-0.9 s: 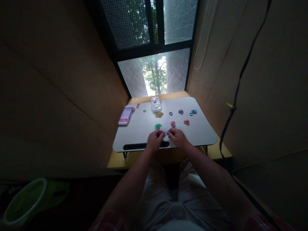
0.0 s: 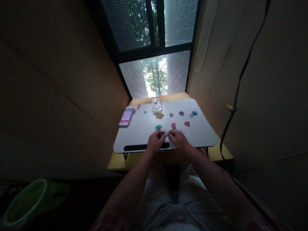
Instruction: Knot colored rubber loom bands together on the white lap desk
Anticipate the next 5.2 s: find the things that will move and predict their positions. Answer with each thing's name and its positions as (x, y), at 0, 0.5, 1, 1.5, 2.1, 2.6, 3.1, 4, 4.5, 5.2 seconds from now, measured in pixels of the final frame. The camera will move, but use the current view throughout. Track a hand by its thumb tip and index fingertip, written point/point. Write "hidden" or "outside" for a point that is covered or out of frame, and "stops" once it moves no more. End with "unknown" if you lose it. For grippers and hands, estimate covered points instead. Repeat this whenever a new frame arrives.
green loom band: (167, 134) (167, 135) (169, 133) (169, 133) (167, 135) (167, 134) (156, 126) hidden hidden hidden
left hand: (165, 135)/(165, 135) (166, 135)/(165, 138) (166, 136)/(166, 138) (166, 136)/(166, 138) (166, 136)/(165, 138) (165, 135)/(165, 136) (155, 125)/(155, 126) (147, 122)/(147, 121) (151, 117)/(148, 113) (145, 118)/(145, 117)

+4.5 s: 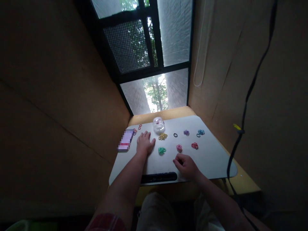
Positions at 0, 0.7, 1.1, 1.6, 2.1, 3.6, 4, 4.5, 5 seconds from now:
green loom band: (147, 136) (148, 140) hidden hidden hidden (173, 165) stops
left hand: (154, 139)/(151, 133) (147, 140)/(148, 139) (150, 155)/(150, 156) (150, 164)/(150, 164) (160, 161)/(160, 163) (174, 165)/(172, 164) (172, 167)/(171, 165) stops

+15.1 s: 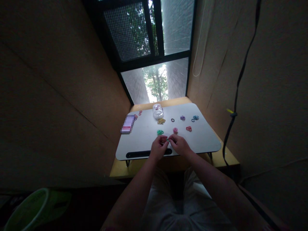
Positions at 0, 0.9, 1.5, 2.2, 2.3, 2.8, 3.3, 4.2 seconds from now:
green loom band: (168, 140) (168, 139) (168, 138) (168, 139) (168, 138) (159, 133) (157, 131) hidden
left hand: (168, 142)/(167, 138) (168, 140)/(167, 140) (166, 139)/(166, 140) (166, 139)/(165, 140) (166, 139)/(165, 140) (160, 133)/(159, 133) (157, 128)/(157, 128) (162, 133)/(160, 130)

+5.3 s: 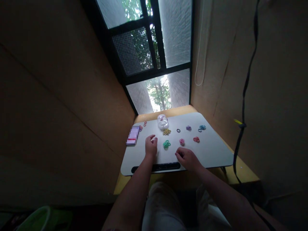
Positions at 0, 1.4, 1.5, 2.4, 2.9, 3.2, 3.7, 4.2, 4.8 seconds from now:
pink loom band: hidden hidden hidden (153, 144) (175, 152) (175, 151) (184, 149) (182, 153) (176, 151)
left hand: (155, 138)/(155, 136) (151, 132)/(148, 129) (151, 132)/(147, 130) (153, 144)/(151, 143) (176, 153)/(173, 152) (175, 152)/(173, 152) (184, 162)/(183, 160) (184, 161)/(182, 157) (175, 152)/(174, 154)
right hand: (177, 153)/(178, 157) (176, 154)/(178, 158) (176, 154)/(178, 158) (177, 154)/(178, 157) (176, 154)/(176, 154) (177, 152)/(176, 154) (186, 142)/(184, 145) (183, 147)/(182, 149) (179, 152)/(178, 153)

